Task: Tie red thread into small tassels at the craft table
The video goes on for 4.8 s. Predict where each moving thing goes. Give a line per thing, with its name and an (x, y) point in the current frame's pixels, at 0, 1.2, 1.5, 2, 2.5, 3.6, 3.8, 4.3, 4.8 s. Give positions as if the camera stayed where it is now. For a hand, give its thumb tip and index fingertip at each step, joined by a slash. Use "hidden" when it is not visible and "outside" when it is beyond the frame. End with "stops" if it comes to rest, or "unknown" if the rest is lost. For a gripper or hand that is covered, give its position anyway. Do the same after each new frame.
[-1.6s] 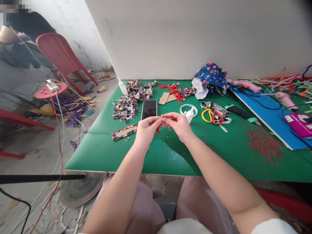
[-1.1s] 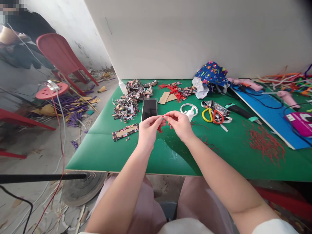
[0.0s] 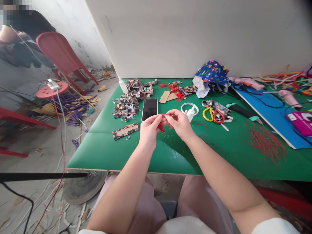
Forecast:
left hand: (163, 116)/(163, 115) (164, 118)/(164, 119) (163, 117)/(162, 117) (164, 119)/(164, 119) (166, 120)/(167, 122) (161, 119)/(162, 119) (161, 119)/(163, 119) (163, 119)/(164, 120) (165, 119)/(165, 120)
right hand: (166, 116)/(166, 117) (174, 107)/(169, 115) (164, 117)/(163, 117) (165, 118)/(164, 119) (165, 116)/(165, 118) (168, 114)/(171, 114) (166, 118)/(166, 120) (165, 120)/(165, 119) (165, 117)/(165, 118)

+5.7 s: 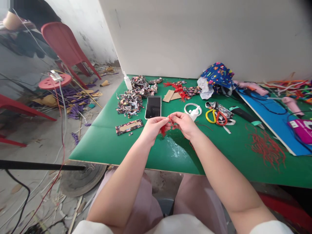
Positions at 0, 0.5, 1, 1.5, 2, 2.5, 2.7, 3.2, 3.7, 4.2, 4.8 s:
red thread tassel: (164, 129) (163, 128) (164, 126) (164, 125) (163, 126) (163, 126) (163, 126) (164, 119) (166, 118) (167, 119) (171, 120)
left hand: (171, 119)/(171, 120) (170, 117)/(170, 119) (169, 116)/(169, 118) (169, 117)/(170, 118) (168, 116)/(168, 116) (168, 116)/(169, 117) (167, 116)/(169, 117) (167, 119)/(168, 118) (167, 117)/(170, 115) (169, 119)/(171, 112) (169, 117)/(172, 113)

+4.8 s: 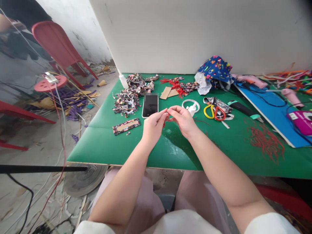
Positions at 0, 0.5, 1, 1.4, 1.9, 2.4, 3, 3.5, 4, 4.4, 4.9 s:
red thread tassel: (168, 117) (168, 115) (166, 116) (164, 117) (164, 116) (168, 120) (166, 119) (163, 119) (164, 119) (161, 120) (159, 117)
left hand: (166, 114)/(169, 110) (169, 119)/(171, 110) (166, 114)/(169, 112) (159, 109)/(165, 109) (157, 107)/(167, 109) (165, 113)/(173, 120) (165, 113)/(169, 117) (162, 110)/(167, 109) (162, 110)/(167, 109) (158, 110)/(165, 109) (156, 108)/(163, 106)

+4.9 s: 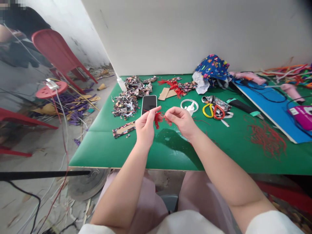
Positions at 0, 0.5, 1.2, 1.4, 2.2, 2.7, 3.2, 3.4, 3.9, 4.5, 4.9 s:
left hand: (154, 110)/(160, 107) (153, 109)/(157, 107) (154, 111)/(158, 112) (156, 113)/(159, 113) (159, 115)/(164, 115) (156, 112)/(160, 112) (154, 111)/(158, 116) (154, 111)/(158, 118) (156, 110)/(158, 119) (154, 110)/(156, 115) (154, 113)/(153, 116)
right hand: (166, 115)/(166, 117) (163, 119)/(164, 121) (161, 120)/(160, 122) (158, 123)/(158, 121) (164, 115)/(164, 120) (162, 117)/(161, 120) (161, 118)/(158, 118) (160, 119)/(158, 120) (160, 120)/(158, 121) (159, 122)/(156, 123) (160, 125)/(155, 127)

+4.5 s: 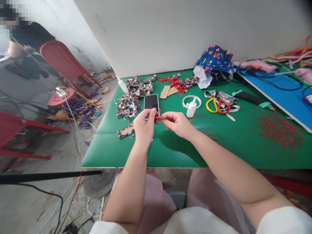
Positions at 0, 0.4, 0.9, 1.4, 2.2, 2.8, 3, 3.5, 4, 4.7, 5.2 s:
red thread tassel: (157, 120) (159, 123) (156, 122) (157, 124) (157, 126) (157, 124) (158, 125) (154, 128) (153, 129) (152, 130) (156, 124)
right hand: (161, 121)/(157, 122) (161, 124)/(157, 126) (161, 121)/(158, 122) (161, 122)/(160, 123) (161, 126)/(160, 128) (161, 124)/(160, 124) (161, 125)/(159, 126) (161, 127)/(160, 128) (162, 127)/(160, 129) (161, 127)/(159, 128) (161, 123)/(160, 123)

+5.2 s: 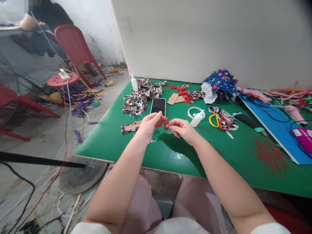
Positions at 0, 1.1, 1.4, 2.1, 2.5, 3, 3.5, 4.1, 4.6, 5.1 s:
red thread tassel: (166, 126) (170, 121) (170, 121) (176, 114) (170, 113) stops
cardboard strip with patterned fabric edges: (133, 127) (133, 130) (127, 128) (166, 137) (174, 145) (181, 148) stops
white tape roll: (196, 113) (196, 113) (196, 113) (196, 113) (196, 113) (195, 113) (210, 89) (173, 123) (170, 123) (164, 121)
left hand: (162, 112)/(164, 119) (130, 134)/(134, 124) (125, 129)/(130, 121) (163, 137)/(166, 136) (172, 143)/(175, 143) (179, 152)/(181, 144) (181, 124)/(185, 118) (163, 117)/(167, 108) (127, 119)/(128, 111) (155, 135)/(158, 134)
right hand: (169, 126)/(167, 127) (172, 121)/(172, 121) (172, 120)/(172, 120) (177, 114)/(176, 114) (178, 121)/(179, 125) (203, 120)/(199, 120) (221, 99)/(217, 98) (183, 113)/(180, 115) (175, 113)/(173, 107) (173, 110)/(172, 108)

